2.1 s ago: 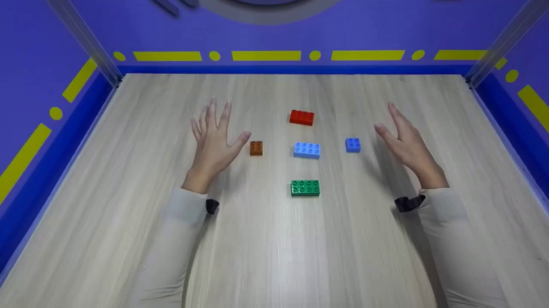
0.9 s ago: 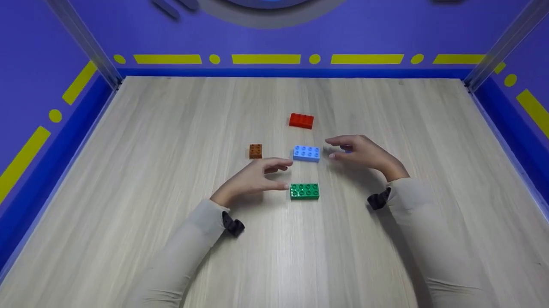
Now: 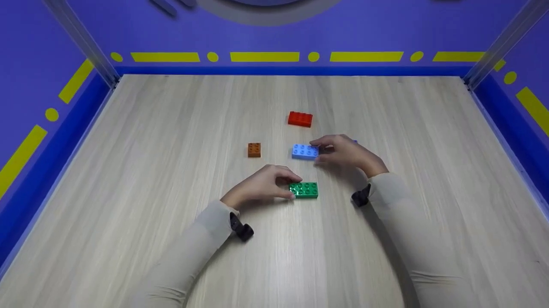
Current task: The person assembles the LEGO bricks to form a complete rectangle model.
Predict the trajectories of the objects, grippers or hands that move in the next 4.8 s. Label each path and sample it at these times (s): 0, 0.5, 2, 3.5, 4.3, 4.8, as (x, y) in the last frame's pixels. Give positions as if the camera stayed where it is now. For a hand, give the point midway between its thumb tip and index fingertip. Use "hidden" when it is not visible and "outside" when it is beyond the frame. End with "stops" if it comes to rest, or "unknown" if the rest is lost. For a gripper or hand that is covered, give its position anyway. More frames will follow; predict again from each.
green 2x4 brick: (304, 190) (304, 190) (292, 178) (292, 166) (295, 163) (296, 163)
light blue 2x4 brick: (305, 151) (305, 152) (313, 158) (319, 161) stops
left hand: (301, 193) (301, 194) (290, 181) (290, 168) (291, 164) (292, 163)
right hand: (316, 155) (315, 157) (323, 163) (329, 166) stops

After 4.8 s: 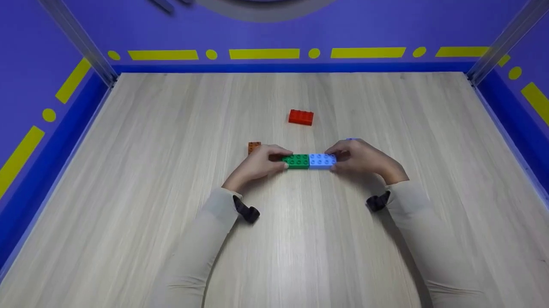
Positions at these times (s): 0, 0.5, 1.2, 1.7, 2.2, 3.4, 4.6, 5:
red 2x4 brick: (301, 117) (301, 117) (301, 117) (301, 117) (301, 117) (301, 117) (305, 124) (307, 127)
right hand: (332, 165) (332, 166) (329, 161) (323, 139) (317, 124) (311, 122) (314, 130) (315, 133)

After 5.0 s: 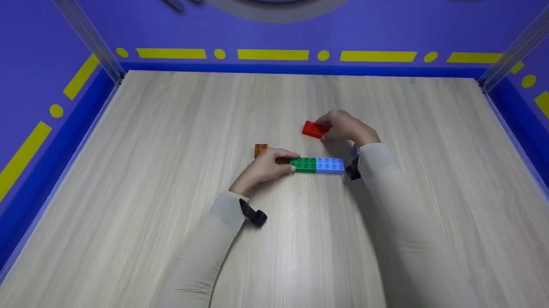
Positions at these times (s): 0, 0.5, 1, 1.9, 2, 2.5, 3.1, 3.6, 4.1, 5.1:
red 2x4 brick: (315, 130) (318, 135) (320, 138) (323, 142) (323, 143) (322, 147) (322, 151) (320, 155) (319, 158) (318, 160)
right hand: (322, 136) (325, 140) (328, 143) (331, 148) (332, 148) (330, 152) (330, 157) (328, 161) (327, 164) (326, 166)

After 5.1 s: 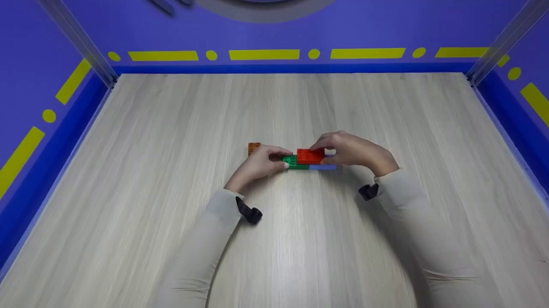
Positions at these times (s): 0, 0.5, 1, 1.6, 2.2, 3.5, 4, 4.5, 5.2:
left hand: (293, 163) (294, 163) (293, 163) (294, 163) (293, 163) (262, 148) (257, 149) (259, 153) (260, 153)

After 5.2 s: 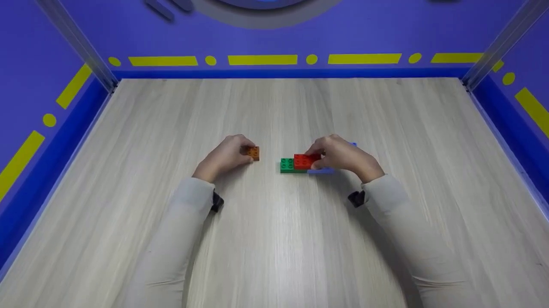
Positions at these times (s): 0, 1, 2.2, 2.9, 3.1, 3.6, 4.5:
orange-brown 2x2 brick: (253, 153) (254, 153) (273, 154) (278, 155) (280, 156) (283, 157) (287, 160)
left hand: (258, 157) (259, 155) (277, 158) (283, 160) (285, 161) (288, 162) (292, 164)

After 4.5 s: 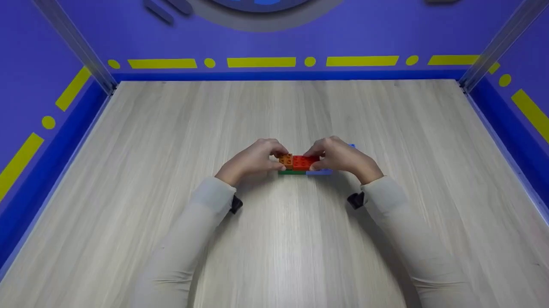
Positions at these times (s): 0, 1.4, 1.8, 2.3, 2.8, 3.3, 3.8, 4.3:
right hand: (310, 167) (310, 167) (310, 167) (310, 167) (311, 169) (316, 165) (329, 157) (340, 152)

